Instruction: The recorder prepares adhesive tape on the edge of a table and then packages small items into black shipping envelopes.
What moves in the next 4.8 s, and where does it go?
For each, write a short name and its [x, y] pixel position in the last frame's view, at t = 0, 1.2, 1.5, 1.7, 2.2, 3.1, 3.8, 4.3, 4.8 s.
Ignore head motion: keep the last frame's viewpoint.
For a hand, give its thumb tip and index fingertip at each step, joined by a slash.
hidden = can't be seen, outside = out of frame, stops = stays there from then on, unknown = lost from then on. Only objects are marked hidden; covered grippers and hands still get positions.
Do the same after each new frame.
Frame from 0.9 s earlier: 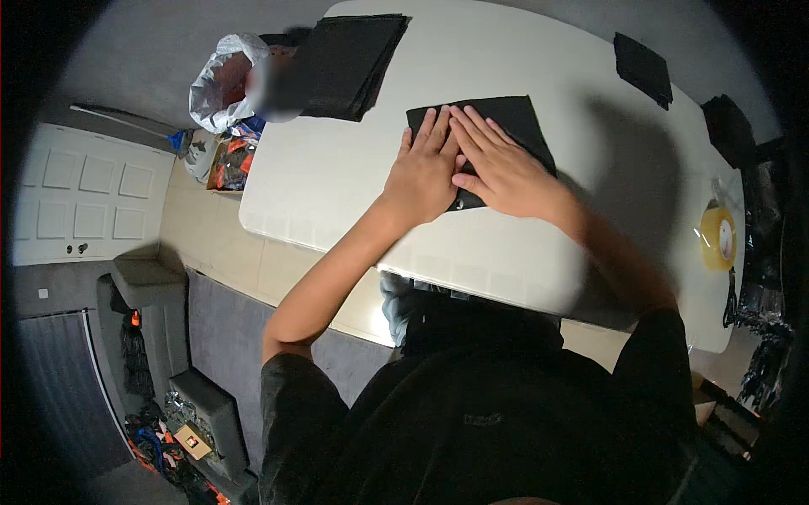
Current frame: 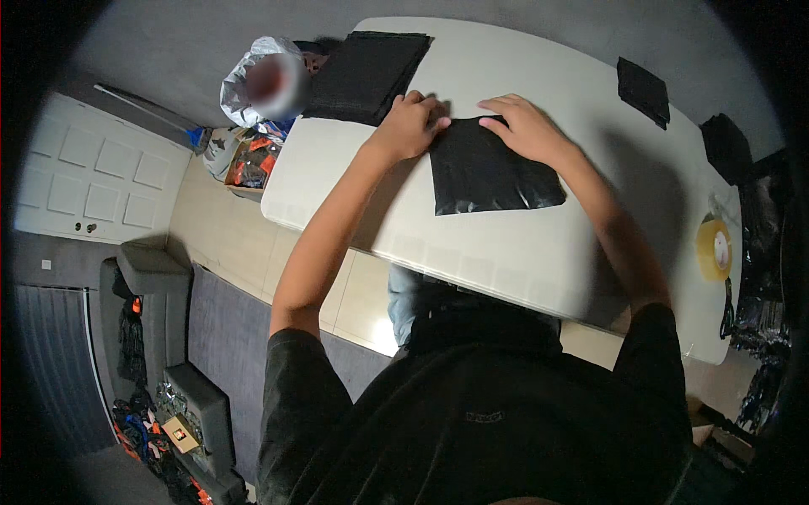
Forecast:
black shipping envelope: [493, 167] [492, 152] [508, 122] [506, 122] [498, 187] [500, 183] [498, 190] stops
left hand: [451, 121]/[439, 103] [462, 115]/[451, 108] [468, 114]/[457, 97] [469, 115]/[453, 97] [463, 151]/[450, 140] [453, 146]/[441, 141] [458, 163]/[440, 144] [452, 174]/[442, 149] [453, 177]/[449, 150]
right hand: [483, 127]/[482, 107] [478, 101]/[487, 93] [484, 87]/[496, 74] [490, 87]/[501, 75] [481, 143]/[481, 124] [453, 203]/[455, 152] [491, 150]/[501, 135] [534, 150]/[538, 138] [527, 153]/[531, 142]

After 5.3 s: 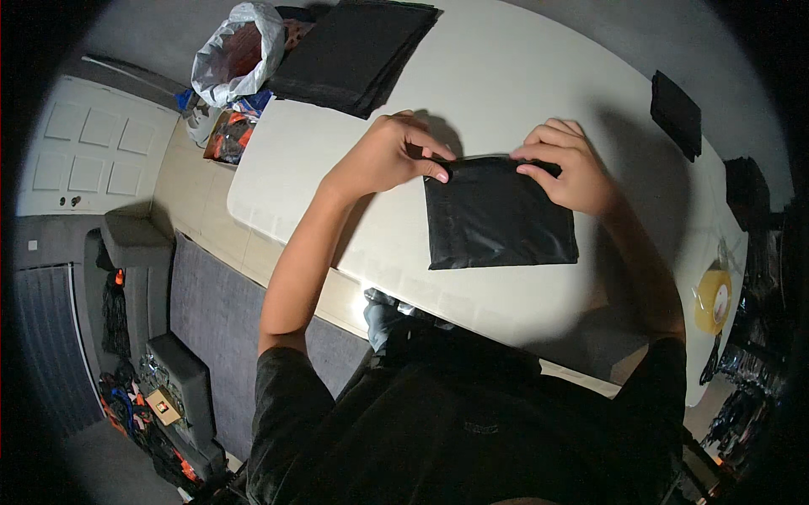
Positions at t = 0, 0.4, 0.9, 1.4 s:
left hand: [447, 179]/[451, 159] [446, 179]/[453, 168] [431, 182]/[440, 174] [440, 183]/[427, 174]
right hand: [525, 170]/[521, 157] [532, 174]/[529, 169] [541, 175]/[533, 173] [559, 189]/[549, 181]

